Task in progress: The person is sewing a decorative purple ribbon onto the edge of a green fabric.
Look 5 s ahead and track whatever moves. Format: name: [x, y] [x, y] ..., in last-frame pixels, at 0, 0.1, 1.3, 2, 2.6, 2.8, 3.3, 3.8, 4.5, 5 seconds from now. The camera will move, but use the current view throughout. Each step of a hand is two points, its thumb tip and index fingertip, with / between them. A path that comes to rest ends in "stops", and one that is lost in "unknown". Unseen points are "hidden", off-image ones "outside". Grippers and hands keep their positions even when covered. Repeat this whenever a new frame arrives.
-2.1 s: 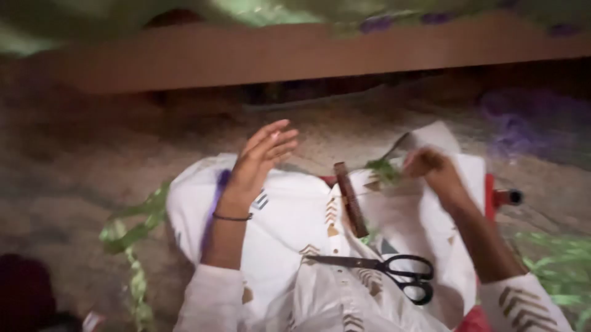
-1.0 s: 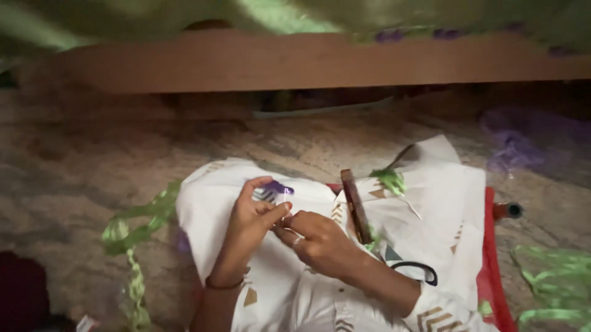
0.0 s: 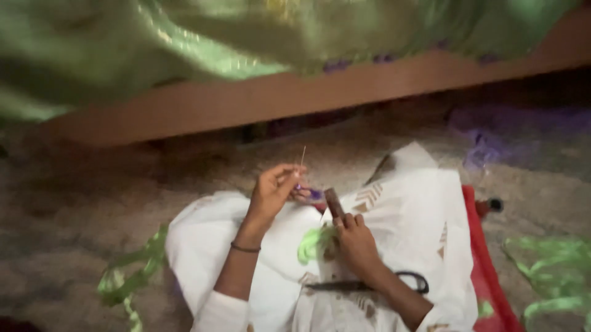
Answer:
purple thread bundle with needle: [311, 194] [315, 186] [421, 205] [416, 202] [405, 209] [404, 207] [398, 207] [368, 173] [319, 159] [295, 141]
brown comb: [335, 207] [334, 206] [480, 168] [450, 166] [474, 170] [413, 205] [468, 173] [355, 253] stops
left hand: [296, 174]/[304, 171] [308, 174]/[314, 170] [385, 217]/[388, 218] [382, 219]/[384, 220] [366, 225]/[370, 227] [363, 221]/[367, 221] [355, 219]/[361, 218] [355, 160]/[357, 152] [280, 99]/[278, 102] [277, 102]/[283, 106]
right hand: [330, 242]/[333, 234] [342, 228]/[338, 204] [472, 192]/[467, 187] [448, 195]/[447, 186] [462, 203]/[464, 197] [446, 233]/[443, 207] [474, 201]/[470, 192] [363, 153]/[361, 145] [310, 133]/[308, 129] [297, 122]/[294, 119]

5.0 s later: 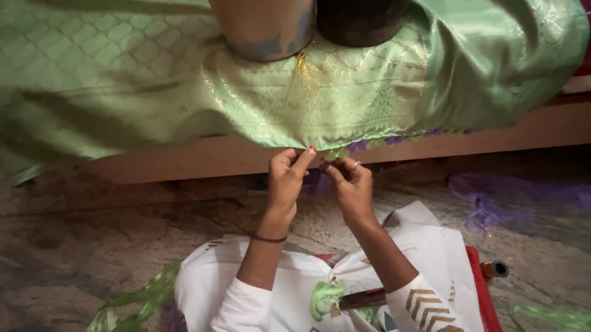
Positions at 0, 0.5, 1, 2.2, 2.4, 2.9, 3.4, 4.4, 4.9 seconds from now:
purple thread bundle with needle: [320, 183] [323, 190] [326, 196] [324, 162] [322, 168] [328, 184] [329, 175] [353, 70] [318, 186]
left hand: [312, 149]/[316, 152] [311, 150]/[318, 156] [310, 149]/[314, 153] [326, 154]/[317, 142] [337, 158]/[324, 144] [326, 148]/[331, 138] [319, 152]/[328, 149] [326, 148]/[332, 138] [317, 152]/[305, 158]
right hand: [326, 166]/[323, 164] [323, 166]/[318, 159] [326, 166]/[322, 164] [336, 143]/[338, 137] [342, 148]/[343, 140] [335, 137]/[332, 129] [340, 107]/[337, 106] outside [313, 251]/[313, 252]

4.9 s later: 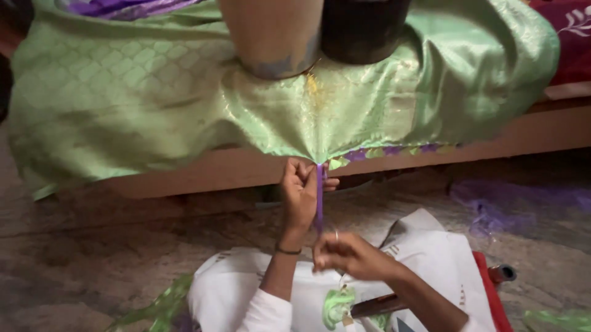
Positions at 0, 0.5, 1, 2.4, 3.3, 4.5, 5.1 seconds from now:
purple thread bundle with needle: [319, 197] [321, 177] [332, 181] [327, 190] [325, 182] [325, 192] [317, 199]
brown comb: [380, 305] [380, 305] [380, 305] [348, 183] [348, 180] [395, 304] [395, 304]
left hand: [318, 164]/[307, 170] [314, 164]/[307, 172] [323, 160]/[330, 163] [319, 160]/[324, 162] [320, 162]/[327, 165] [313, 176]/[317, 168] [321, 168]/[327, 170]
right hand: [318, 262]/[318, 263] [315, 152]/[320, 157] [329, 172]/[324, 180] [370, 188]/[353, 175] [363, 183]/[349, 176] [326, 173]/[317, 174] [335, 177]/[331, 168]

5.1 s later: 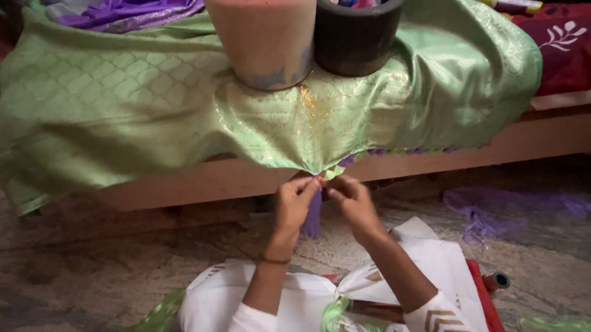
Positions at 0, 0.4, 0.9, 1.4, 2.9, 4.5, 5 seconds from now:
purple thread bundle with needle: [313, 210] [319, 196] [315, 207] [312, 209] [315, 198] [316, 200] [320, 201]
right hand: [331, 188]/[326, 180] [344, 120]/[341, 117] [353, 116]/[350, 114] [346, 111]/[343, 106] unknown

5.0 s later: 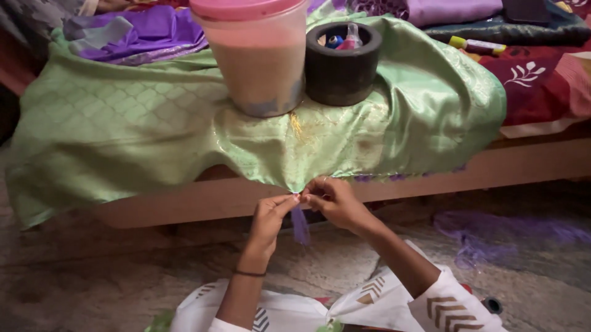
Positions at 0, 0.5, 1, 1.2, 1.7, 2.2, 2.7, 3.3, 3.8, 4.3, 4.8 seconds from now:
purple thread bundle with needle: [300, 221] [292, 225] [285, 208] [283, 209] [287, 208] [290, 224] [291, 219] [291, 216] [288, 209] [282, 211] [283, 211]
left hand: [295, 197]/[304, 198] [292, 199]/[293, 199] [289, 202]/[290, 201] [287, 202]/[287, 200] [284, 204]/[283, 203] [284, 202]/[291, 202] [288, 202]/[295, 199] [288, 201]/[293, 196] [288, 198]/[291, 199] stops
right hand: [305, 196]/[304, 196] [310, 193]/[305, 190] [265, 184]/[272, 180] [258, 187]/[269, 182] [281, 197]/[273, 185] [293, 205]/[292, 197] [304, 196]/[298, 192] [295, 201]/[293, 191] [317, 201]/[307, 195] [281, 200]/[276, 191] [305, 203]/[302, 197]

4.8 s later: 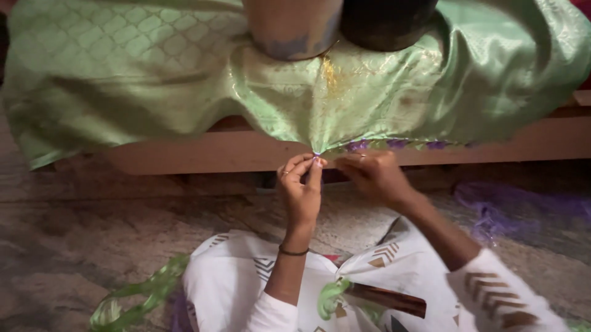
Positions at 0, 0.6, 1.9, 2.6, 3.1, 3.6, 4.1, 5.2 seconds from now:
purple thread bundle with needle: [314, 173] [310, 176] [326, 172] [324, 173] [327, 178] [327, 181] [326, 172] [325, 184]
left hand: [318, 162]/[322, 163] [318, 162]/[317, 157] [327, 157]/[323, 160] [316, 153]/[317, 147] [323, 159]/[321, 155] [322, 157]/[317, 152] [320, 151]/[322, 153] [320, 153]/[317, 149]
right hand: [341, 167]/[338, 160] [313, 161]/[307, 151] [336, 155]/[331, 154] [334, 157]/[332, 154] [332, 157]/[334, 153] [331, 160]/[329, 148] [333, 158]/[332, 154] [328, 153]/[329, 145]

